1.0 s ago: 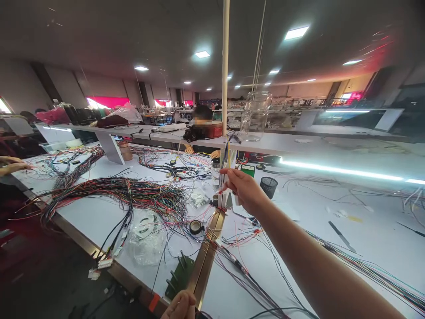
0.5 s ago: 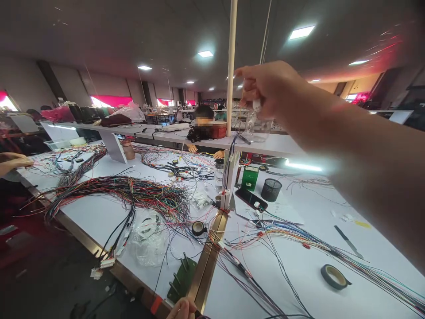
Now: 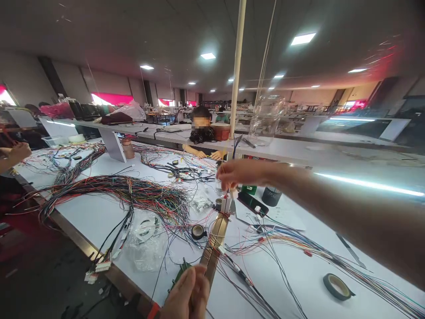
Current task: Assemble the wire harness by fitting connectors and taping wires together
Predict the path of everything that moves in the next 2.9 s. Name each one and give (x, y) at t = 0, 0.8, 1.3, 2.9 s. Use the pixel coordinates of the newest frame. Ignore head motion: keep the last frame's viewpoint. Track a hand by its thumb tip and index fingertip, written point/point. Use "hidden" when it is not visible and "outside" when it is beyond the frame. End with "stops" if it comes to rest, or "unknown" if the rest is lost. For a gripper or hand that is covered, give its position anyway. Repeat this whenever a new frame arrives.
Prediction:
white connector with yellow, red and black wires: hidden (225, 213) (227, 207) (244, 210)
right hand: (219, 177)/(220, 178) (249, 131)/(252, 135) (258, 131)/(261, 136) (239, 122)/(239, 117)

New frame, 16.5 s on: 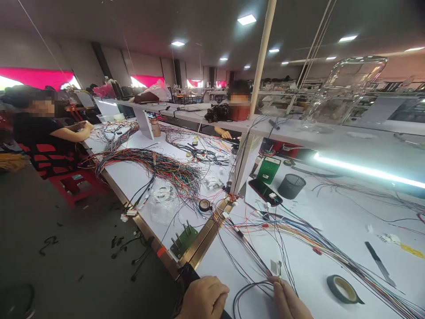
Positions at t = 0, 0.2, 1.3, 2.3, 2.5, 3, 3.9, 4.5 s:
white connector with yellow, red and black wires: hidden (275, 268) (281, 297) (287, 313) outside (277, 308) (274, 306) (192, 226)
left hand: (228, 298)/(233, 300) (218, 244)/(217, 245) (280, 295)/(278, 284) (288, 312)/(289, 302) outside/(291, 313) (280, 308)/(278, 296) (278, 313)/(277, 287) (208, 240)/(215, 218)

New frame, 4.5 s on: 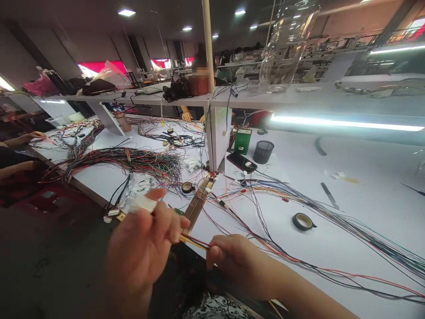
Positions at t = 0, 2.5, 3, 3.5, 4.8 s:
white connector with yellow, red and black wires: (146, 206) hidden (195, 206) (203, 207) (225, 209)
black tape roll: (303, 222) (303, 222) (303, 222) (298, 220) (241, 227)

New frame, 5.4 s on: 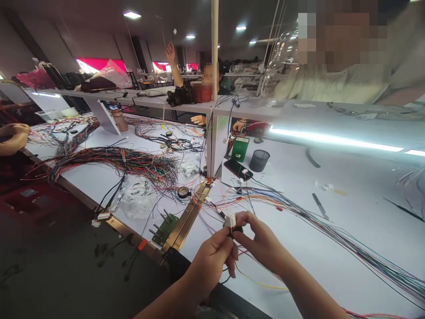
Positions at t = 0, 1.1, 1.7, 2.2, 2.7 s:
white connector with yellow, red and black wires: (230, 221) (147, 236) (140, 218) (133, 202) (149, 189)
black tape roll: (237, 232) hidden (202, 227) (181, 223) (203, 216)
left hand: (235, 238)/(242, 233) (166, 236)/(164, 233) unknown
right hand: (238, 233)/(238, 230) (180, 252)/(167, 241) (199, 227)/(196, 224) (179, 243)/(154, 228) (195, 218)/(195, 209)

